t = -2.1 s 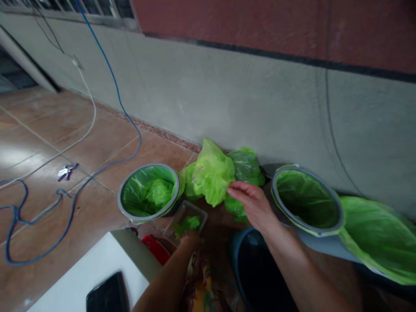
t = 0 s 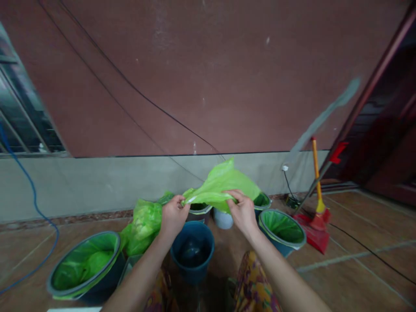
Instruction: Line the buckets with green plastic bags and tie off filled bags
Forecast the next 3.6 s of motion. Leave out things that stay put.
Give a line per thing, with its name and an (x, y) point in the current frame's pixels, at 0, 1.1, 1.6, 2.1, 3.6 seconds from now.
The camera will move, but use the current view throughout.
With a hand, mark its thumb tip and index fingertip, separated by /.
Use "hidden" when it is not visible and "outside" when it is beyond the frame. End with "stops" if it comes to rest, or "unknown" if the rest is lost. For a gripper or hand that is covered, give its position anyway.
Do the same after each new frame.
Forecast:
green plastic bag: (220, 187) (220, 198) (235, 212) (231, 232) (236, 210)
left hand: (190, 204)/(188, 204) (180, 201)/(182, 199) (197, 201)/(199, 206) (191, 209)/(194, 211) (190, 205)/(188, 200)
right hand: (228, 199)/(220, 195) (238, 227)/(246, 220) (257, 193)/(260, 173) (255, 208)/(249, 201) (275, 209)/(278, 206)

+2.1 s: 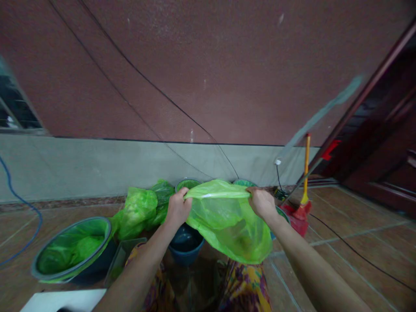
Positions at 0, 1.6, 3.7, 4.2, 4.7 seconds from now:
green plastic bag: (228, 220) (235, 200) (171, 250) (170, 240) (178, 223)
left hand: (188, 197)/(192, 199) (188, 192)/(185, 188) unknown
right hand: (252, 198)/(246, 191) (275, 200)/(277, 197) outside/(175, 291) (208, 269)/(203, 252) (162, 247)/(163, 235)

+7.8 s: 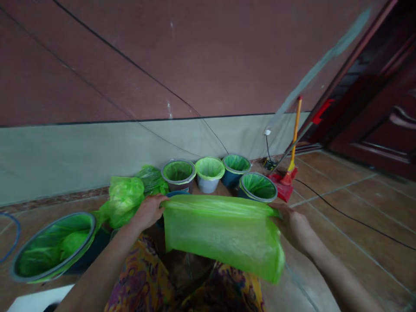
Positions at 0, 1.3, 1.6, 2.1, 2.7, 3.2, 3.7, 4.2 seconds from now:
green plastic bag: (222, 232) (183, 206) (178, 213) (177, 211) (178, 207) (176, 208) (177, 216) (177, 222)
right hand: (270, 219)/(265, 209) (194, 191)/(194, 194) unknown

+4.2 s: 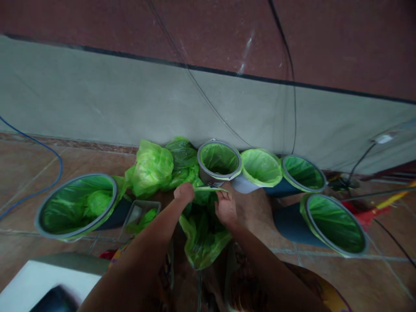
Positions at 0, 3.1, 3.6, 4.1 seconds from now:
green plastic bag: (205, 227) (207, 219) (206, 215) (209, 217)
left hand: (191, 191)/(191, 193) (199, 249)/(198, 249) (192, 244)/(192, 245) (218, 260)/(219, 238)

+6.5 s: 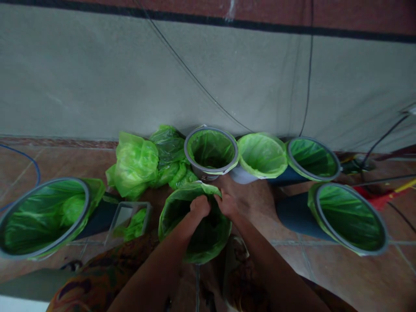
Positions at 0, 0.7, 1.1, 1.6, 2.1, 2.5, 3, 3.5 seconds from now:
left hand: (210, 202)/(207, 205) (193, 188)/(193, 184) (190, 189)/(187, 187) (192, 188)/(197, 186) (189, 191)/(189, 176) (199, 182)/(198, 179) (189, 190)/(192, 191) (204, 177)/(202, 184)
right hand: (217, 195)/(220, 189) (209, 191)/(209, 190) (214, 193)/(216, 191) (207, 189)/(204, 187) (230, 205)/(229, 206) (230, 194)/(233, 191) unknown

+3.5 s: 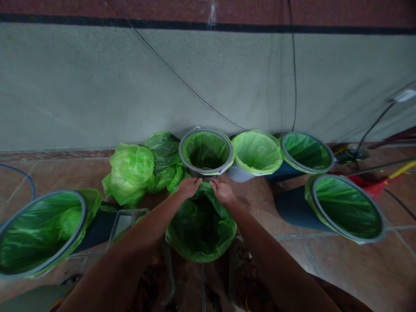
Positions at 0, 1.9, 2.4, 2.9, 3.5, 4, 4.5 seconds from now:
left hand: (201, 179)/(199, 186) (183, 198)/(180, 177) (192, 189)/(194, 184) (189, 191)/(194, 180) (200, 188)/(200, 188) (206, 189)/(211, 186) (203, 187)/(205, 183)
right hand: (211, 184)/(209, 182) (214, 190)/(214, 183) (207, 185)/(205, 189) (221, 187)/(217, 189) (209, 193)/(208, 189) (234, 204)/(228, 201) (224, 209)/(223, 199)

